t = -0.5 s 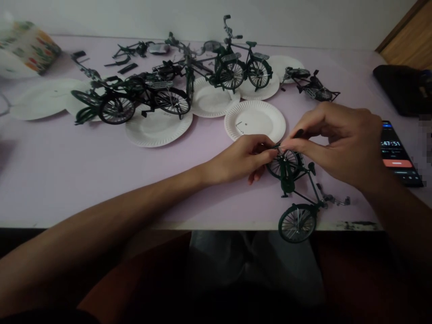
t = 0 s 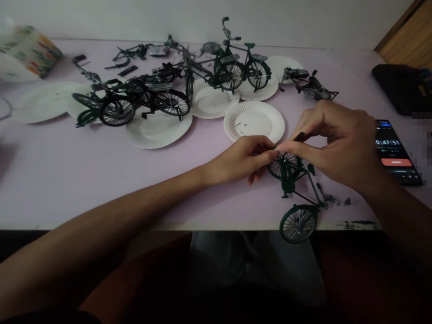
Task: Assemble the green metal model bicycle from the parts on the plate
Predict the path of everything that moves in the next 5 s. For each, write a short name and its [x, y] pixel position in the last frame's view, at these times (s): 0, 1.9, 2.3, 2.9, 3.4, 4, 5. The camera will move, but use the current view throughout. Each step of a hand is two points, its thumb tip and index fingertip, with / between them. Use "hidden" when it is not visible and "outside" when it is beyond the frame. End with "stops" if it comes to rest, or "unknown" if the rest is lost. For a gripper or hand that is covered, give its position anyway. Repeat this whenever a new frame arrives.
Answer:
green metal model bicycle: [296, 192] [264, 114] [277, 121] [277, 128] [279, 127] [281, 115] [282, 135]
small black screwdriver: [298, 138] [298, 131] [301, 132] [293, 138] [296, 134] [301, 129] [334, 127]
left hand: [278, 154]/[274, 160] [230, 94]/[228, 93] [256, 132]/[268, 130] [264, 143]/[270, 148] [266, 146]/[272, 149] [267, 139]/[273, 139] [260, 130]/[256, 121]
right hand: [276, 146]/[303, 146] [274, 145]/[277, 148] [275, 145]/[281, 148] [270, 151]/[278, 155] unknown

